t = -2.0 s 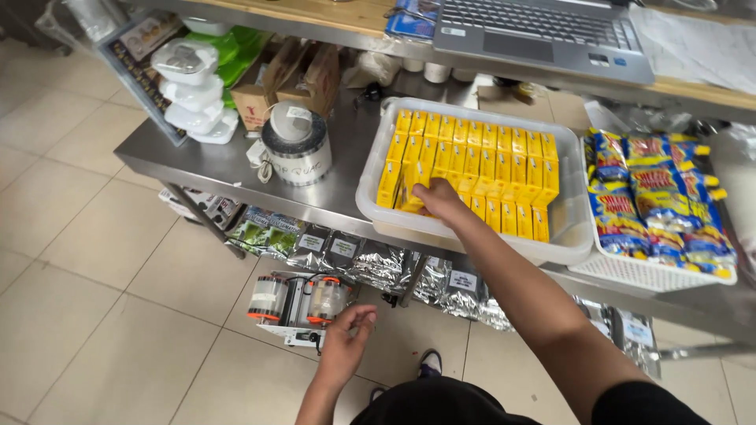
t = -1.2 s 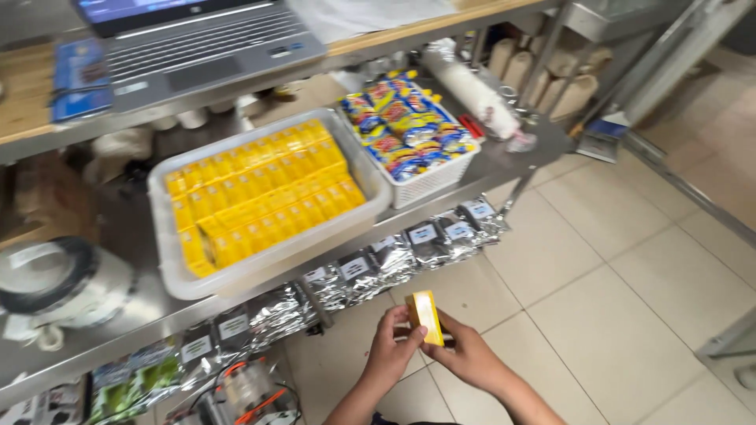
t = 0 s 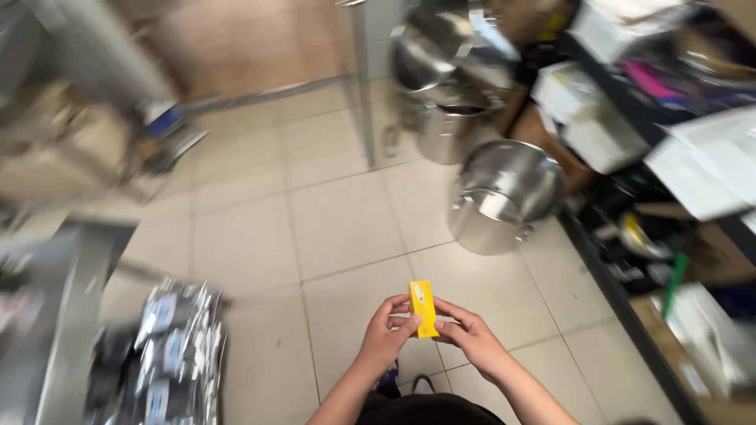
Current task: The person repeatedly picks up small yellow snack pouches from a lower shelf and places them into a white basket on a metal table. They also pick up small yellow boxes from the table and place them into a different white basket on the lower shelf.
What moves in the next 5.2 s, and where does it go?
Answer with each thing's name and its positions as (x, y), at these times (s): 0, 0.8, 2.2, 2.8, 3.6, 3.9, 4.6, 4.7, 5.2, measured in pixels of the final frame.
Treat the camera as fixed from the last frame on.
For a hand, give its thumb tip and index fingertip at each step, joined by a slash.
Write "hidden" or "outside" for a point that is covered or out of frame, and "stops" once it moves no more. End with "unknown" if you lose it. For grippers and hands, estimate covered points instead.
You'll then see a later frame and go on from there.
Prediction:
small yellow carton: (423, 308) (677, 339) outside outside outside outside outside outside outside
left hand: (417, 319)/(409, 299) (639, 341)/(641, 325) outside outside outside outside outside outside outside
right hand: (439, 323)/(429, 299) (661, 364)/(660, 345) outside outside outside outside outside outside outside

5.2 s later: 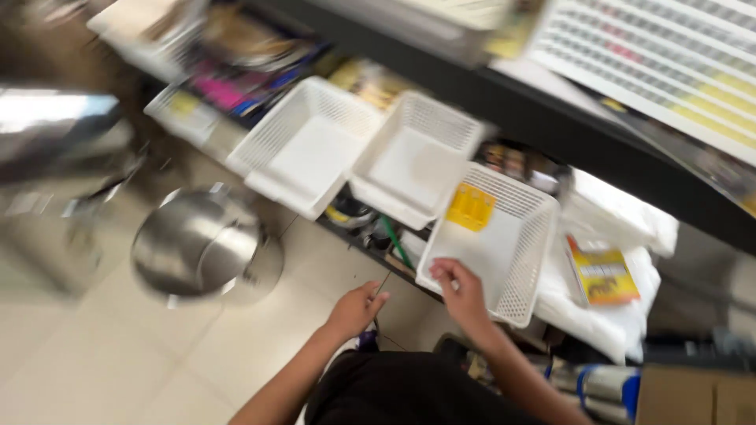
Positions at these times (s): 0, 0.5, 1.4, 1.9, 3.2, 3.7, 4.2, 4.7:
left hand: (386, 296)/(377, 283) outside outside outside unknown
right hand: (438, 271)/(436, 263) outside outside unknown

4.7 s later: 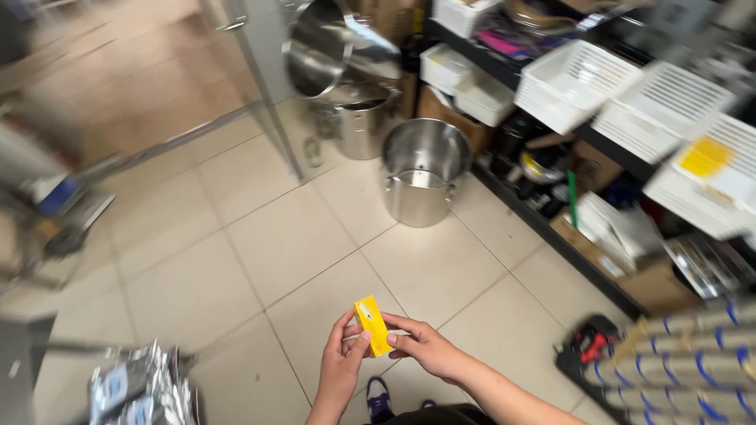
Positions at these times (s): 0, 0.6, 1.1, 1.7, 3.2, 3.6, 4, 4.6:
small yellow carton: (372, 326) (510, 296) (605, 289) (648, 229) outside outside (755, 173) (742, 171)
white perforated basket with label: (715, 179) (715, 179) (715, 179) (715, 179) outside outside outside (751, 160)
left hand: (365, 335)/(355, 310) (494, 300)/(496, 280) (585, 292)/(584, 274) (627, 234)/(626, 225) (693, 170)/(686, 172) (720, 149)/(723, 145) (696, 146)/(697, 138) (685, 153)/(683, 144)
right hand: (390, 335)/(376, 314) (515, 317)/(512, 297) (609, 310)/(602, 294) (649, 249)/(644, 241) outside outside (755, 178)/(747, 184) (738, 179)/(737, 189)

